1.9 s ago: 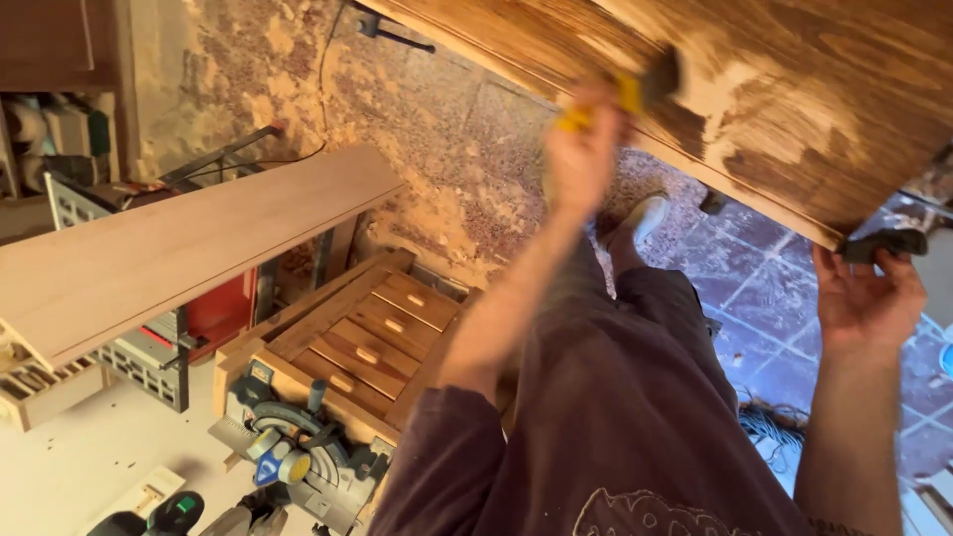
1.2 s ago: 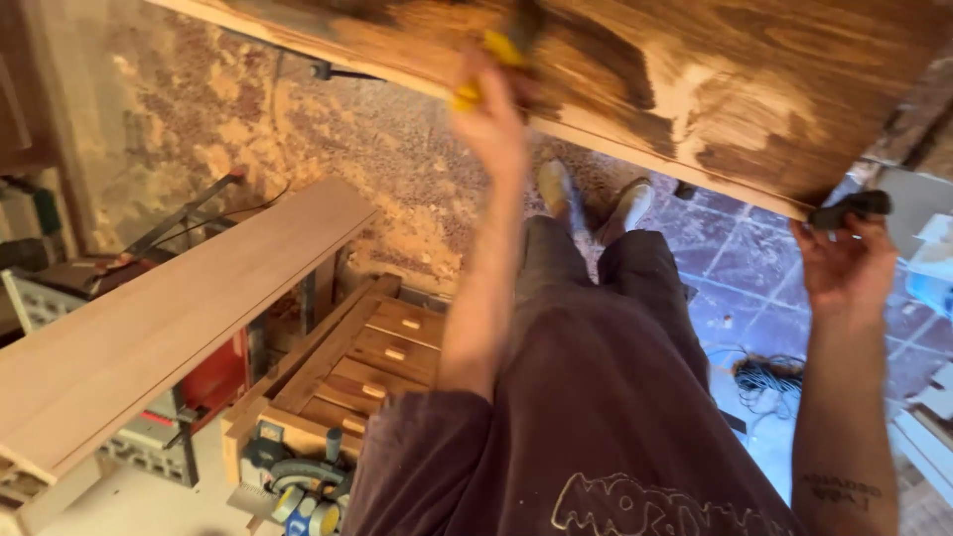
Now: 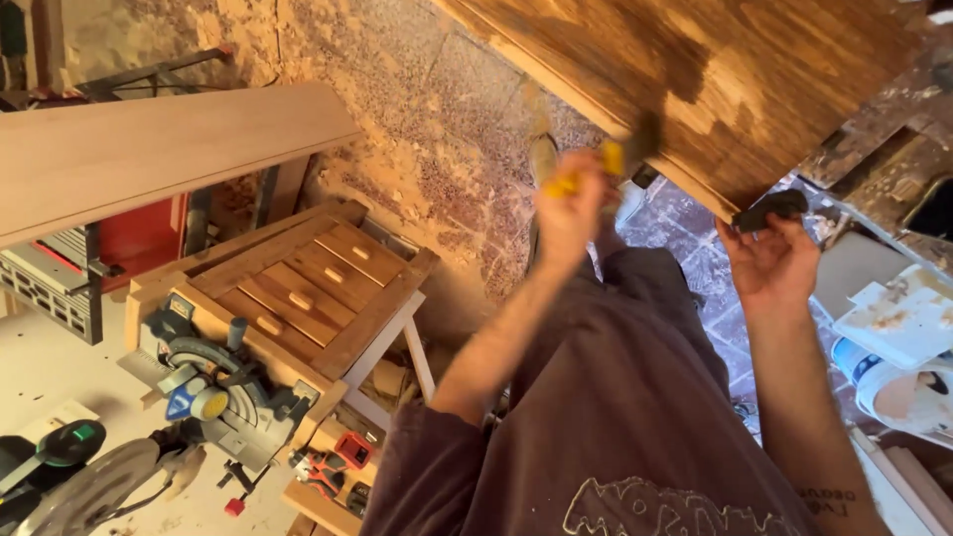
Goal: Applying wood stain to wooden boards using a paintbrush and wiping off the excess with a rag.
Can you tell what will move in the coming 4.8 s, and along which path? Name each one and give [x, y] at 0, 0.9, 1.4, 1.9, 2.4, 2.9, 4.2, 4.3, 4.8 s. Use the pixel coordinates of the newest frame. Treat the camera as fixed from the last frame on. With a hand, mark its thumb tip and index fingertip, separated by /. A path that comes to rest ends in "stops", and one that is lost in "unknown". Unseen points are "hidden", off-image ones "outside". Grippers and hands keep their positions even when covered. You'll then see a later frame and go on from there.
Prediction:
yellow-handled paintbrush: [610, 158] [710, 158] [761, 147] [709, 236] [672, 242] [600, 193] [436, 98] [466, 122] [445, 87]
dark green rag: [771, 208] [772, 218] [776, 221] [790, 224] [783, 226] [779, 226] [725, 204] [731, 203] [747, 208]
left hand: [595, 167]/[602, 169] [694, 156]/[696, 146] [747, 142]/[750, 138] [701, 247]/[704, 238] [667, 264]/[665, 263] [592, 209]/[587, 218] [437, 118]/[438, 118] [460, 131]/[455, 141] [446, 103]/[451, 110]
right hand: [766, 223]/[779, 212] [770, 230]/[778, 224] [775, 235]/[782, 221] [788, 231]/[791, 226] [784, 233]/[786, 228] [779, 237]/[775, 234] [722, 217]/[727, 213] [731, 215]/[731, 208] [745, 221]/[742, 214]

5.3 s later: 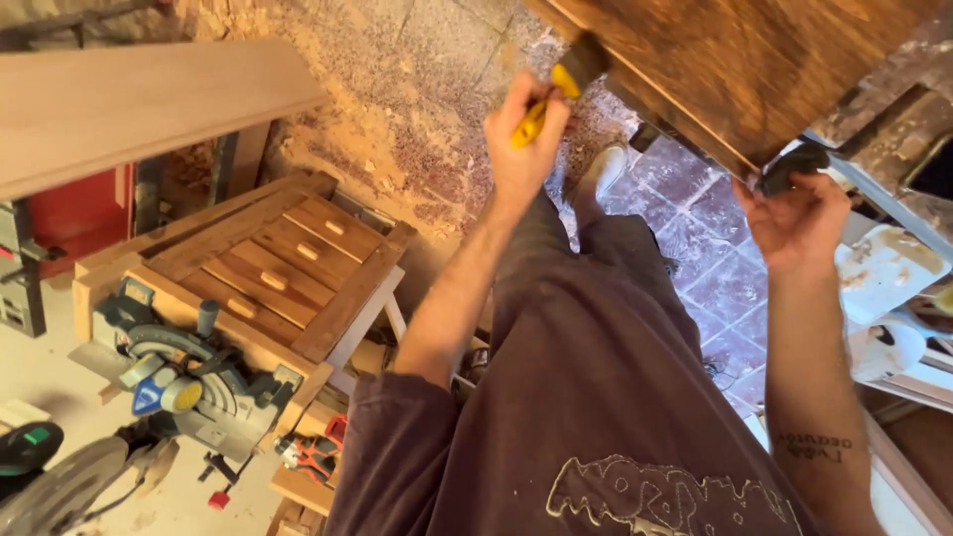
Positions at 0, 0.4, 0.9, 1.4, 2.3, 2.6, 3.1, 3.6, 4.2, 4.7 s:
yellow-handled paintbrush: [564, 80] [731, 207] [589, 112] outside outside outside outside outside outside outside
dark green rag: [794, 165] [807, 172] [806, 174] [754, 145] [719, 118] [733, 133] [413, 0] outside outside outside
left hand: [559, 98]/[553, 105] [725, 231]/[720, 231] [582, 125]/[582, 128] outside outside outside outside outside outside outside
right hand: [787, 179]/[791, 170] [805, 187]/[802, 181] [807, 193]/[806, 194] [753, 161]/[759, 151] [725, 121]/[729, 119] [744, 130]/[744, 124] outside outside outside outside

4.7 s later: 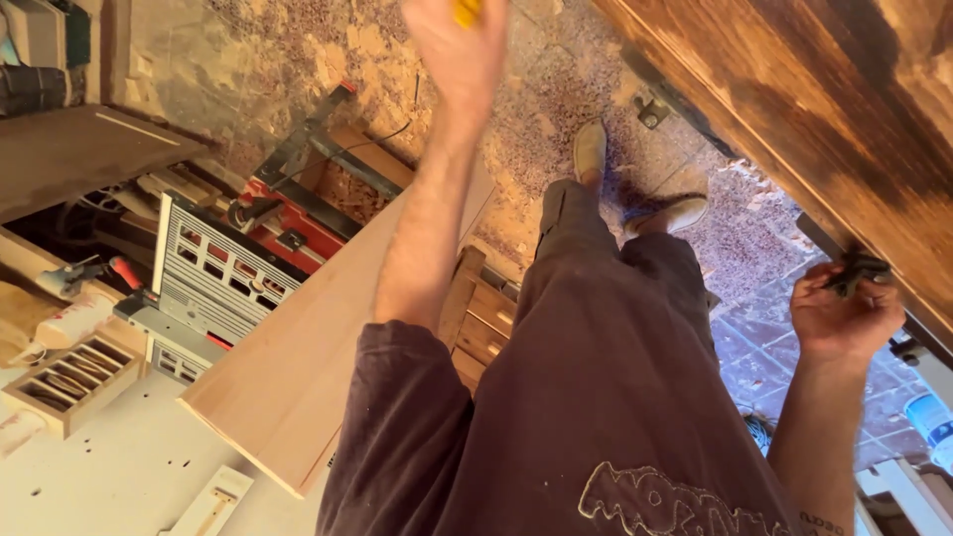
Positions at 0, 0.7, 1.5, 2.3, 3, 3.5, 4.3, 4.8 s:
yellow-handled paintbrush: [468, 9] outside [711, 174] [680, 87] [882, 192] outside outside [908, 71]
dark green rag: [859, 272] [865, 262] [871, 273] [900, 290] [922, 307] [905, 285] [894, 249] [889, 248]
left hand: outside outside [695, 174]/[686, 180] [680, 116]/[689, 125] [862, 206]/[859, 207] outside outside [881, 90]/[892, 76]
right hand: [865, 287]/[857, 246] [869, 282]/[866, 246] [873, 286]/[875, 258] [909, 307]/[896, 267] [933, 324]/[910, 284] [913, 302]/[902, 263] [901, 268]/[900, 233] [898, 268]/[898, 235]

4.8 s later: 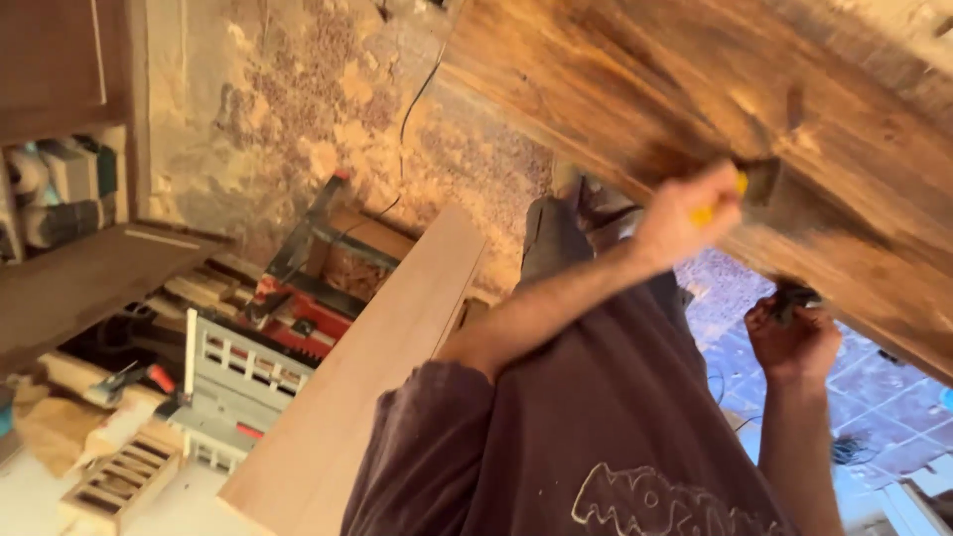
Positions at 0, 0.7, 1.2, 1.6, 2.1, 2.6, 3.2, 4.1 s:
yellow-handled paintbrush: [737, 185] [604, 128] [793, 162] [824, 221] [816, 295] [855, 267] [944, 329] outside
dark green rag: [792, 299] [811, 309] [855, 344] outside outside outside outside outside
left hand: [723, 199]/[727, 189] [604, 162]/[606, 158] [785, 185]/[782, 195] [813, 244]/[809, 246] [802, 317]/[804, 322] [842, 287]/[841, 292] [939, 343]/[935, 341] outside
right hand: [800, 317]/[798, 287] [821, 326]/[807, 292] [864, 357]/[844, 320] outside/[940, 382] outside outside outside outside

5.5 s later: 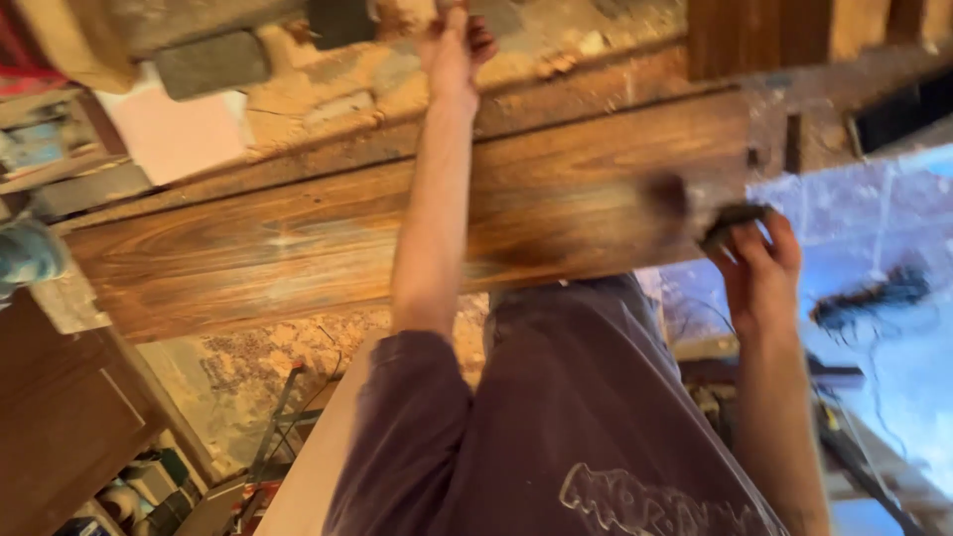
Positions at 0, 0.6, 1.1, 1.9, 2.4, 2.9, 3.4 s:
dark green rag: [733, 225] [657, 236] [658, 297] [592, 368] [560, 380] [559, 323] [656, 185]
left hand: [464, 4]/[464, 12] [645, 238]/[637, 230] [639, 293]/[636, 278] [525, 366]/[528, 368] [539, 390]/[530, 361] [544, 317]/[535, 311] [643, 207]/[655, 195]
right hand: [730, 231]/[750, 218] [686, 232]/[691, 219] [669, 297]/[673, 274] [632, 344]/[641, 363] [590, 367]/[606, 370] [571, 338]/[583, 333] [720, 293]/[726, 274]

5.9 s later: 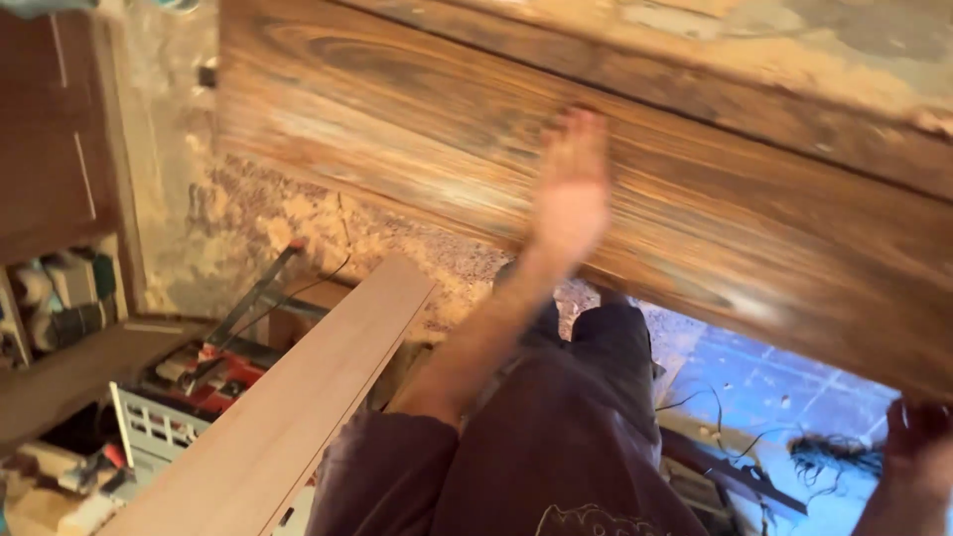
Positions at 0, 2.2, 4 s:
left hand: [594, 182]/[596, 121] [663, 280]/[655, 229] [320, 190]/[281, 160]
right hand: [943, 400]/[943, 395] [921, 382]/[917, 376] unknown

